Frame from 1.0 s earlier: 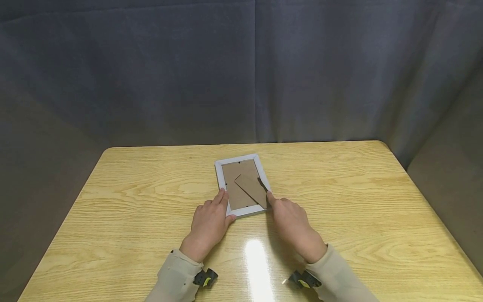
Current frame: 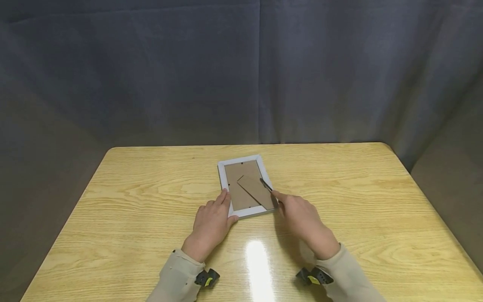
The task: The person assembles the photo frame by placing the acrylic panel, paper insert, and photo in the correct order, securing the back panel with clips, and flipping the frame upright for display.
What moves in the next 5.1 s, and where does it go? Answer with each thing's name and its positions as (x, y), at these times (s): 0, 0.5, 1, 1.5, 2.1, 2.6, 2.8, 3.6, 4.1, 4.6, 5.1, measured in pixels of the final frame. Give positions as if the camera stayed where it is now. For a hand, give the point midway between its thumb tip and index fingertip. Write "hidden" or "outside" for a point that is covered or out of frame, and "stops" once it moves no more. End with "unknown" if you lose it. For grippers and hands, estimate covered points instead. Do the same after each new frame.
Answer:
black and yellow screwdriver: (275, 195) (275, 197) (274, 202) (272, 208) (276, 213) stops
right hand: (275, 194) (274, 195) (273, 200) (271, 206) (274, 211) stops

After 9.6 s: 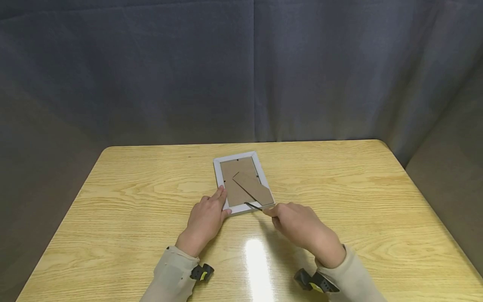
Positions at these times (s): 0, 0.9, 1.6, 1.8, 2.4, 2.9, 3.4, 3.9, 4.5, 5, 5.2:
black and yellow screwdriver: (269, 213) (269, 213) (269, 203) (269, 199) (268, 190) (276, 186) (281, 184) (287, 183) (294, 178) (297, 178) (300, 178)
right hand: (270, 209) (270, 209) (268, 202) (268, 198) (268, 189) (273, 183) (277, 181) (282, 178) (289, 175) (293, 175) (295, 174)

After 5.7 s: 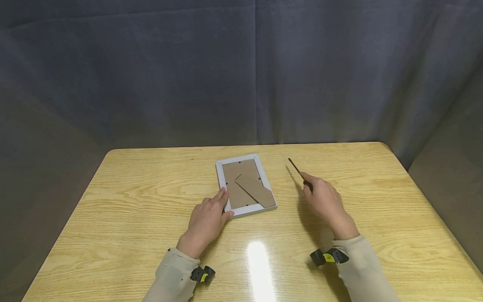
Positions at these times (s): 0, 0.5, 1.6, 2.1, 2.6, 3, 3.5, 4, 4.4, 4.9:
black and yellow screwdriver: (305, 181) (308, 182) (308, 189) stops
right hand: (300, 177) (304, 177) (303, 184) (302, 186) (303, 185) (304, 182) (296, 179) (272, 188) (268, 193) (268, 194)

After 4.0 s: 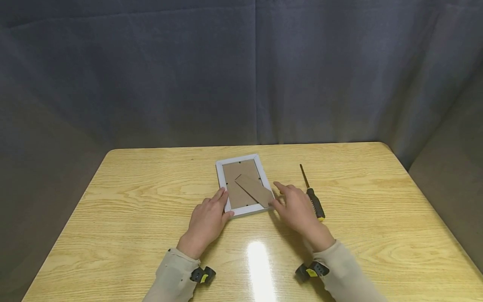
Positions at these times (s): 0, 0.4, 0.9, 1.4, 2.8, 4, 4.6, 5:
gray photo frame: (244, 184) (244, 184) (244, 184) (243, 183) (245, 176) (271, 170) (272, 174) (270, 174)
left hand: (233, 199) (231, 198) (229, 201) (228, 198) (228, 182) (258, 193) (267, 200) (273, 205)
right hand: (272, 188) (268, 193) (268, 195) (267, 195) (264, 194) (272, 170) stops

